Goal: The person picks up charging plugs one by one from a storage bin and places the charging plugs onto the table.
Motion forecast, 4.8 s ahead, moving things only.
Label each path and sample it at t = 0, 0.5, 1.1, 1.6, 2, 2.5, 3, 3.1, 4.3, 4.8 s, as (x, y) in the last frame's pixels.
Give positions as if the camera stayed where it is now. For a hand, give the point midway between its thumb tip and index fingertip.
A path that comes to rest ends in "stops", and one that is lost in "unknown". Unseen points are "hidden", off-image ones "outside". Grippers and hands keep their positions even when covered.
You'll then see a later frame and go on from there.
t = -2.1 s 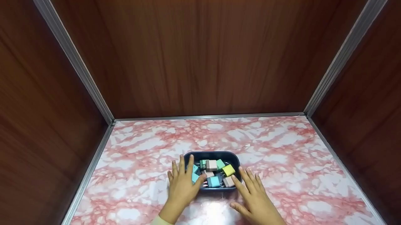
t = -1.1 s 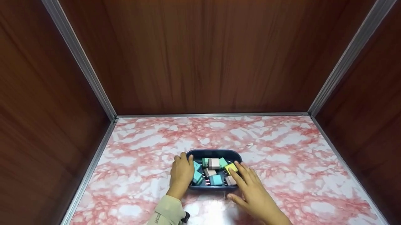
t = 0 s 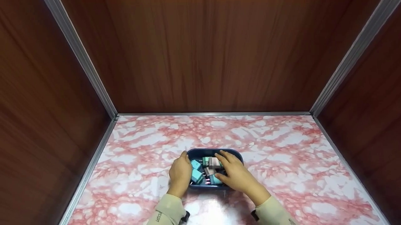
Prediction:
pink charging plug: (214, 162) (214, 162) (212, 162) (212, 161) (212, 161) (214, 159) (222, 156) (225, 155) (249, 153) (256, 155)
right hand: (218, 161) (214, 157) (214, 159) (216, 159) (216, 159) (217, 156) (225, 154) (229, 154) (253, 149) (261, 153)

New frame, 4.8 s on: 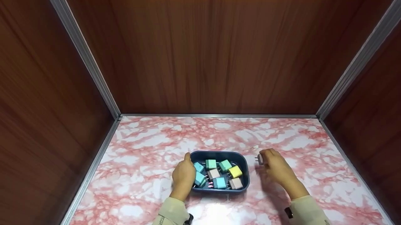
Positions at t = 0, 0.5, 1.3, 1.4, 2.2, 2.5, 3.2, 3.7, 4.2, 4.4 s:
pink charging plug: (261, 159) (263, 161) (264, 165) (264, 165) (264, 166) stops
right hand: (266, 156) (268, 159) (269, 160) (269, 160) (270, 161) (268, 158) (260, 154) (255, 151) (238, 160) (233, 164)

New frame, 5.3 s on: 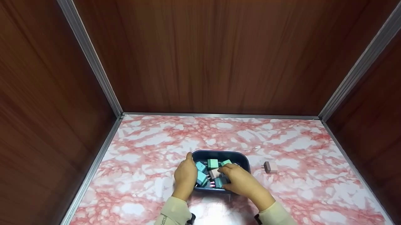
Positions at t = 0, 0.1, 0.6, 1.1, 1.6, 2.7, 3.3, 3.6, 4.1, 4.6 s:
blue charging plug: (220, 182) (220, 182) (219, 182) (219, 182) (219, 181) (239, 169) (251, 166) (256, 165) (260, 164) (260, 168)
right hand: (223, 176) (223, 177) (221, 179) (220, 179) (221, 177) (241, 166) (251, 163) (257, 162) (262, 162) (262, 165)

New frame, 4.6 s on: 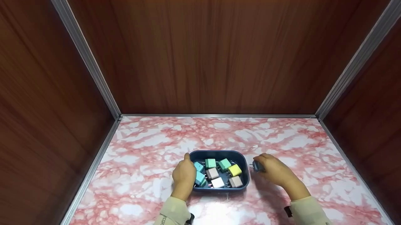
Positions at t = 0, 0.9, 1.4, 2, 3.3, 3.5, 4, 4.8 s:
blue charging plug: (258, 166) (256, 172) (256, 174) (256, 175) (256, 175) (256, 175) hidden hidden
right hand: (259, 164) (256, 169) (257, 170) (257, 170) (258, 163) (255, 161) (247, 160) (239, 165)

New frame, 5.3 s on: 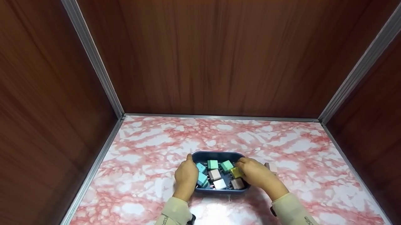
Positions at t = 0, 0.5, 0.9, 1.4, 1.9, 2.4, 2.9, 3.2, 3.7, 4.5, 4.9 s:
yellow charging plug: (236, 172) (236, 172) (236, 173) (235, 174) (234, 174) (234, 174) (234, 173) (234, 172) (237, 171) (245, 167) (249, 166)
right hand: (240, 167) (239, 169) (241, 170) (240, 170) (239, 170) (238, 171) (237, 171) (236, 170) (238, 169) (247, 164) (250, 164)

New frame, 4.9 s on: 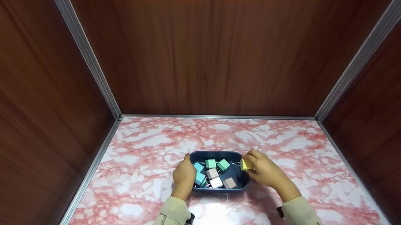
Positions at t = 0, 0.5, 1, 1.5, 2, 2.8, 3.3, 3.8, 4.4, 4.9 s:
yellow charging plug: (246, 164) (254, 163) (258, 164) (262, 166) (269, 167) (274, 173) (274, 176) (274, 179) stops
right hand: (248, 163) (255, 162) (260, 162) (265, 164) (270, 166) (276, 171) (275, 175) stops

